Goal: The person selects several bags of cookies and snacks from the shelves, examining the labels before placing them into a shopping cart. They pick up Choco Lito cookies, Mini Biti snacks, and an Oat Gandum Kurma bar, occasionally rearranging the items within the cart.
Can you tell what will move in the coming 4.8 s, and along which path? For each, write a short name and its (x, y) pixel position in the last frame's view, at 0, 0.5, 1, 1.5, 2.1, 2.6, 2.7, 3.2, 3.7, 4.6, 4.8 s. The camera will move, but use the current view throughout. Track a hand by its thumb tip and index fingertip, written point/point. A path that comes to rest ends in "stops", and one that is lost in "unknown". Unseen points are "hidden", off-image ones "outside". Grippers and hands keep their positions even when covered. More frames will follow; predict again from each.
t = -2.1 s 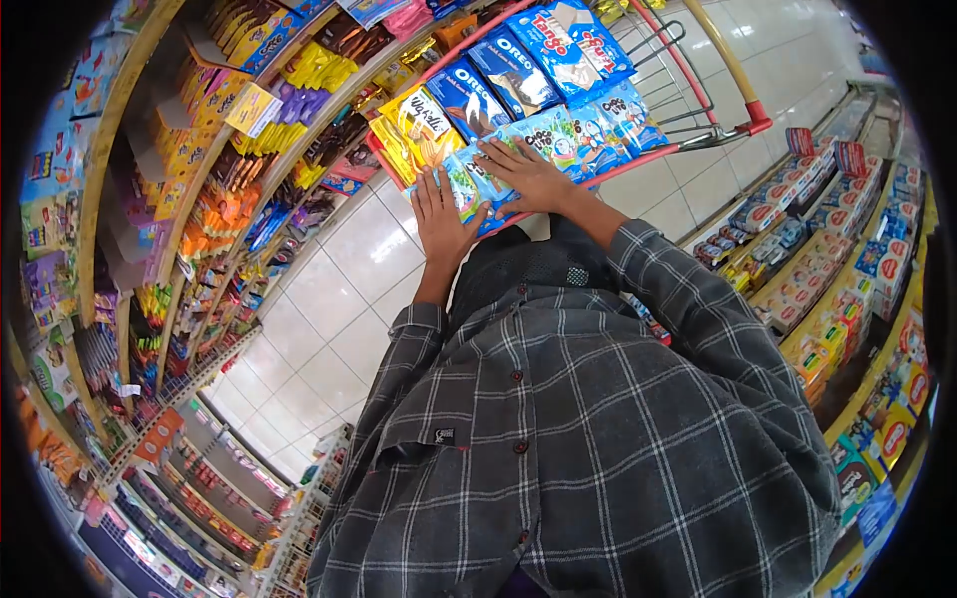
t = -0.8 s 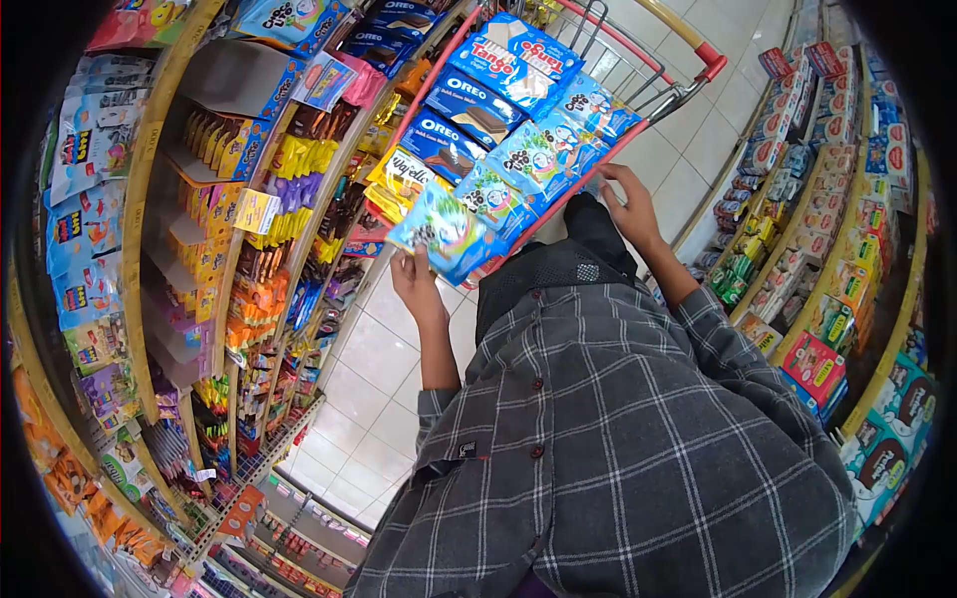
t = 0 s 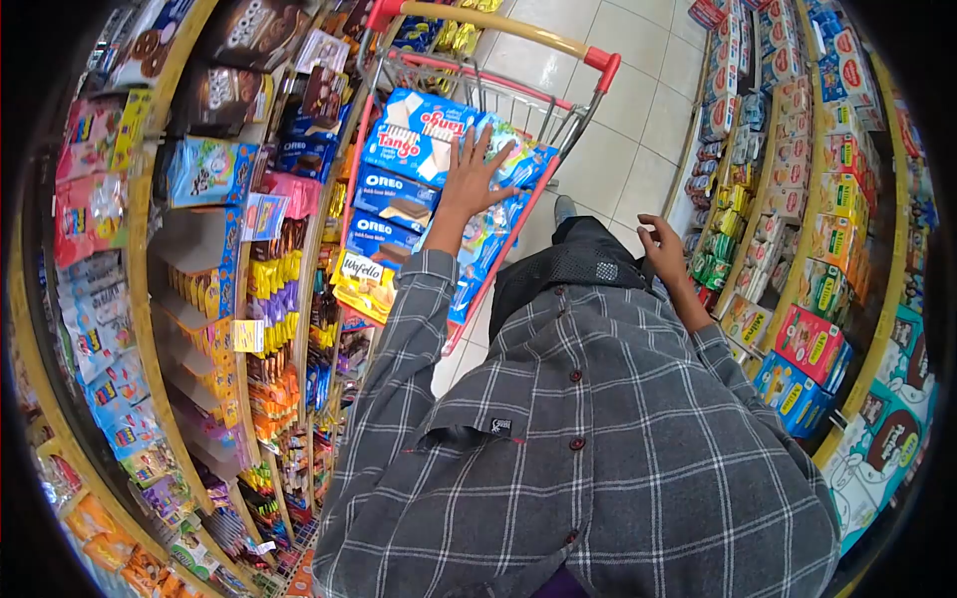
light blue Choco Lito bag: (498, 154) (485, 156) (487, 167) (497, 165) (518, 152) stops
left hand: (518, 189)/(514, 142) (524, 169)/(505, 125) (532, 171)/(520, 138) (535, 174)/(515, 139) (454, 282)/(423, 277) (464, 276)/(429, 257) (461, 271)/(426, 248) (471, 270)/(433, 244) (399, 318)/(374, 313) (418, 338)/(413, 339) (419, 340)/(417, 342)
right hand: (641, 229)/(641, 217) (677, 226)/(677, 227) (669, 213)/(667, 213) (673, 179)/(670, 177) (496, 154)/(470, 145) (498, 208)/(465, 172) (490, 228)/(461, 183) (488, 231)/(471, 186) (490, 222)/(473, 186) (483, 214)/(474, 197) (484, 212)/(485, 207)

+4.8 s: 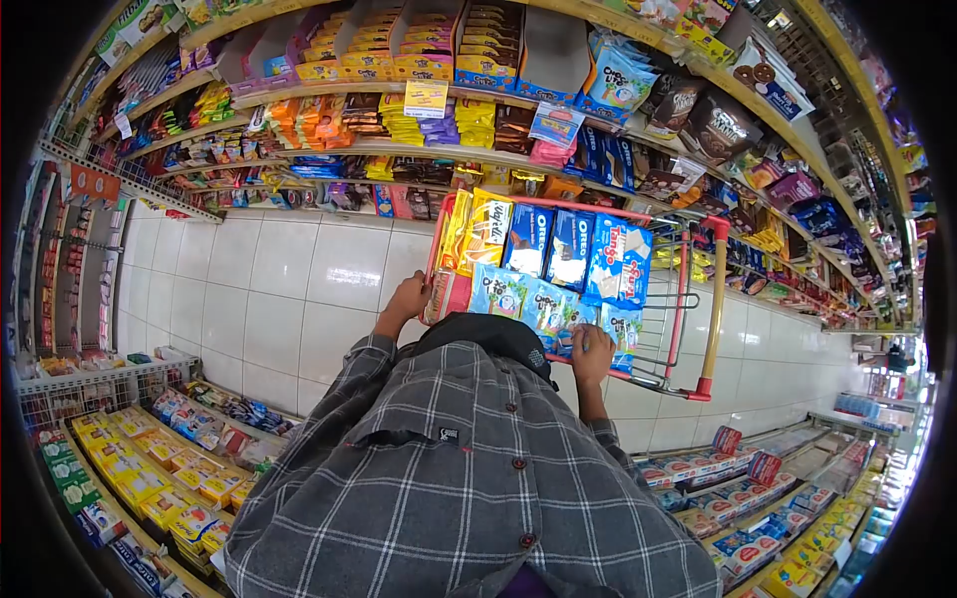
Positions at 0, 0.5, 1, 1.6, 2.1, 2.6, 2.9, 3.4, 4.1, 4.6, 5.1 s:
red-trimmed shopping cart: (561, 284) (561, 284) (537, 284) (507, 285) (492, 285) (497, 282) (484, 282) (460, 294) (441, 286) (442, 282) (455, 267)
left hand: (430, 286)/(423, 283) (412, 295)/(407, 291) (397, 299)/(391, 297) (369, 338)/(367, 340) (357, 303)/(359, 299) (354, 301)/(356, 300) (342, 299)/(345, 298) (332, 310)/(335, 307) (317, 289)/(317, 289) stops
right hand: (580, 330)/(582, 329) (559, 335)/(565, 356) (538, 345)/(545, 362) (675, 363)/(697, 359) (634, 362)/(658, 363) (643, 355)/(666, 357) (629, 362)/(641, 365) (621, 376)/(631, 383) (602, 377)/(619, 384) (612, 363)/(626, 369) (629, 331)/(630, 349)

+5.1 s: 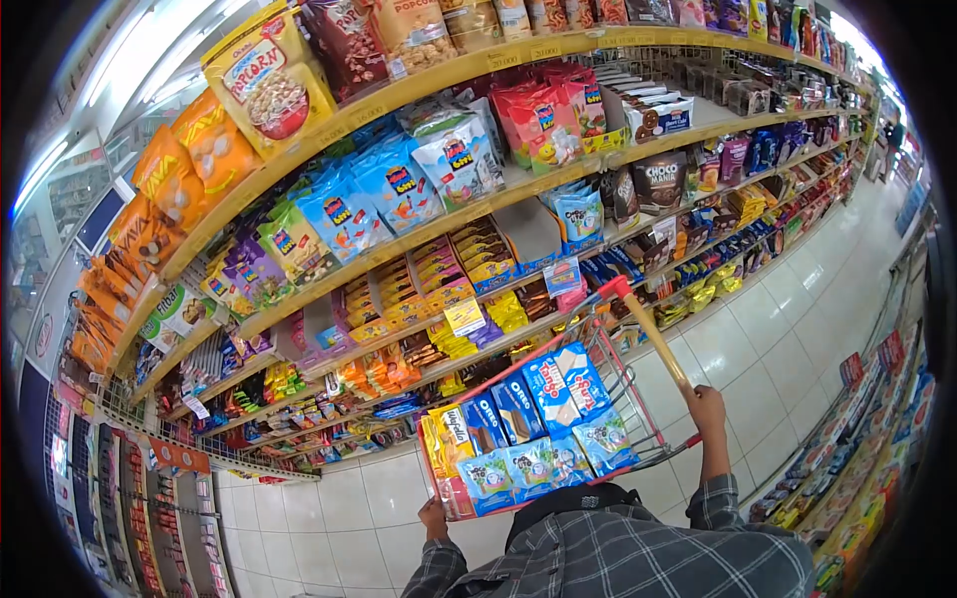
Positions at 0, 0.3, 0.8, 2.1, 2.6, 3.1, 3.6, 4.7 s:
red Mini Biti snack bag: (541, 127) (541, 127) (533, 128) (525, 429) (538, 398) (535, 404) (536, 405) (539, 374)
left hand: (439, 494)/(438, 494) (431, 516)/(433, 515) (471, 553)/(475, 554) (505, 400)/(512, 413) (498, 423)/(511, 429) (519, 420)/(516, 412) (521, 423)/(517, 414) (495, 482)/(496, 480)
right hand: (682, 385)/(695, 395) (615, 212)/(615, 191) (558, 126)/(546, 102) (539, 440)/(536, 435) (552, 392)/(539, 398) (541, 419)/(537, 410) (552, 406)/(550, 396) (542, 385)/(543, 359)

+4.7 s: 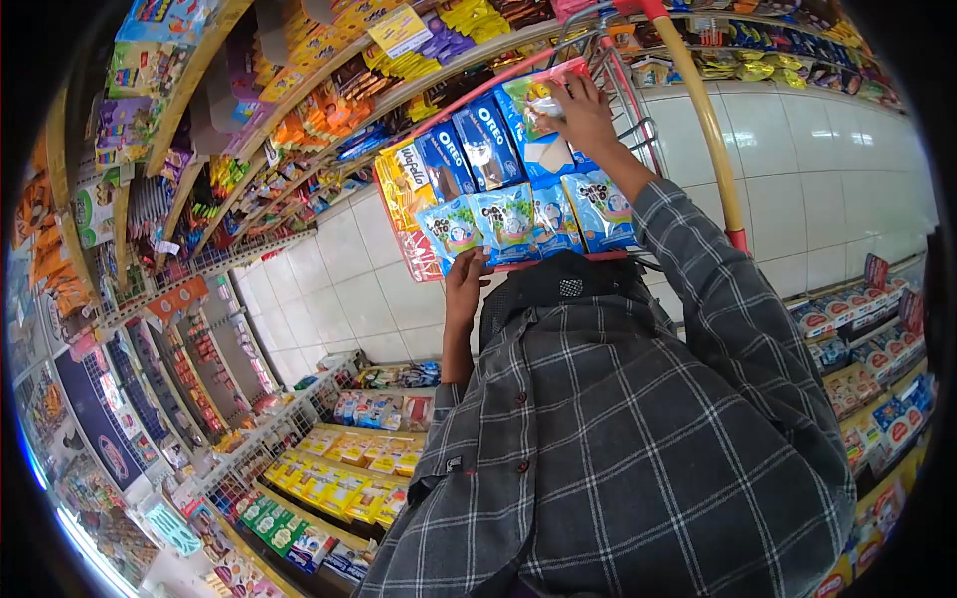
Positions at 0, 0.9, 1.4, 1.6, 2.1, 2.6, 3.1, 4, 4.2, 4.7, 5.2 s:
red Mini Biti snack bag: (544, 100) (549, 210) (541, 215) stops
red Mini Biti snack bag: hidden hidden hidden hidden hidden hidden hidden hidden (464, 178) (432, 199) (585, 194)
left hand: (478, 255)/(482, 248) (522, 222)/(513, 209) (552, 245)/(529, 184) (552, 252)/(533, 184) (551, 254)/(533, 188) (536, 252)/(527, 194) (418, 268)/(396, 249) (367, 273)/(362, 259) (405, 248)/(384, 202) (418, 211)/(428, 204) (457, 235)/(469, 228)
right hand: (548, 116)/(550, 81) (545, 184)/(531, 171) (560, 232)/(537, 183) (575, 247)/(545, 181) stops

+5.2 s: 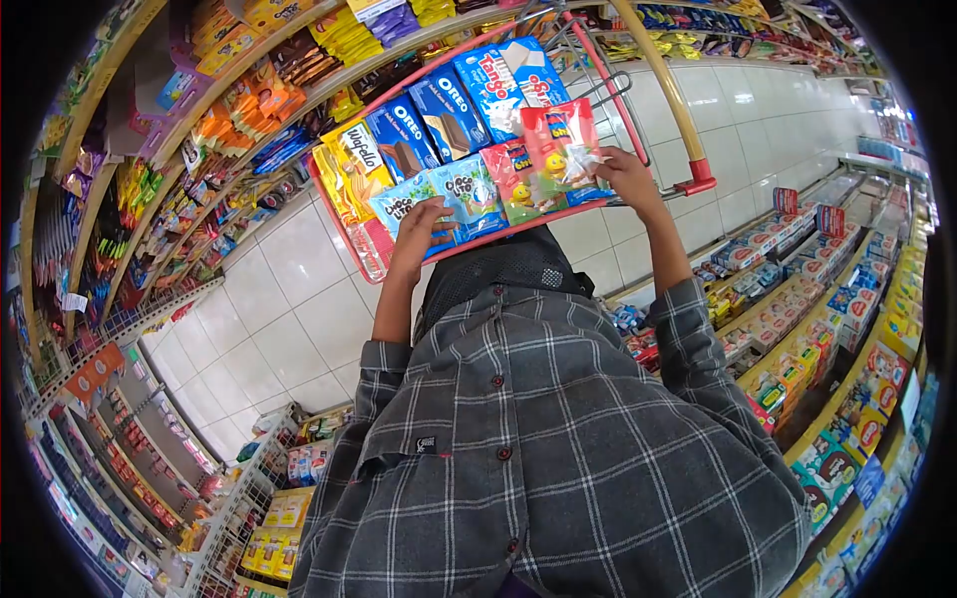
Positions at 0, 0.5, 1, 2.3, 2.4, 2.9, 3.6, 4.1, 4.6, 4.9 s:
red Mini Biti snack bag: (522, 182) (522, 182) (480, 188) (479, 190) (482, 186) (499, 191) stops
red Mini Biti snack bag: (564, 148) (563, 154) (528, 169) (522, 175) (523, 172) (541, 173) stops
red Mini Biti snack bag: hidden hidden hidden hidden hidden hidden hidden hidden (857, 131) (822, 153)
left hand: (437, 205)/(443, 201) (452, 209)/(455, 203) (466, 198)/(456, 166) (492, 233)/(475, 163) (495, 221)/(476, 157) (507, 208)/(498, 153) (479, 194)/(460, 155) (438, 299)/(414, 290) (648, 78)/(617, 52) (638, 94)/(624, 86)
right hand: (590, 168)/(590, 158) (551, 180)/(564, 130) (483, 216)/(479, 173) (515, 214)/(511, 154) (518, 210)/(521, 150) (530, 159)/(532, 111) unknown

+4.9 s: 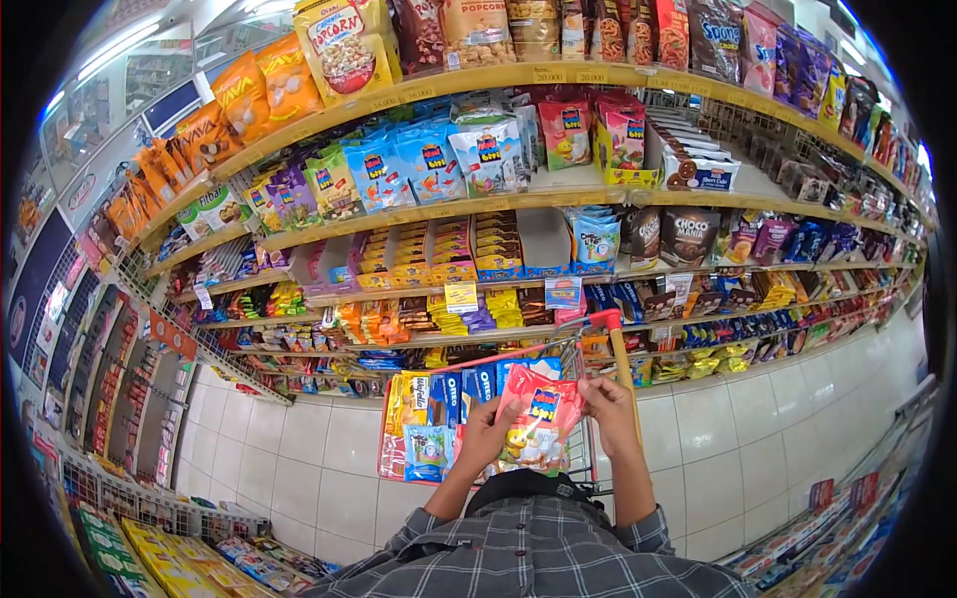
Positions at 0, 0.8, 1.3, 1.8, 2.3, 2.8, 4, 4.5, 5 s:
red Mini Biti snack bag: (535, 420) (530, 431) (538, 429) (567, 436) (543, 451) (539, 455) (525, 451) stops
left hand: (517, 403)/(525, 399) (497, 410)/(505, 425) (502, 414)/(506, 428) (458, 470)/(464, 471) (460, 480)/(464, 482) (482, 473)/(474, 452) (491, 468)/(499, 434) (410, 439)/(402, 418) (391, 443)/(383, 427)
right hand: (581, 385)/(579, 393) (556, 419)/(555, 433) (572, 418)/(572, 430) (583, 426)/(586, 436) (545, 463)/(558, 429) (534, 474)/(538, 438) (519, 459)/(534, 434) (514, 461)/(534, 435) (540, 370)/(542, 344)

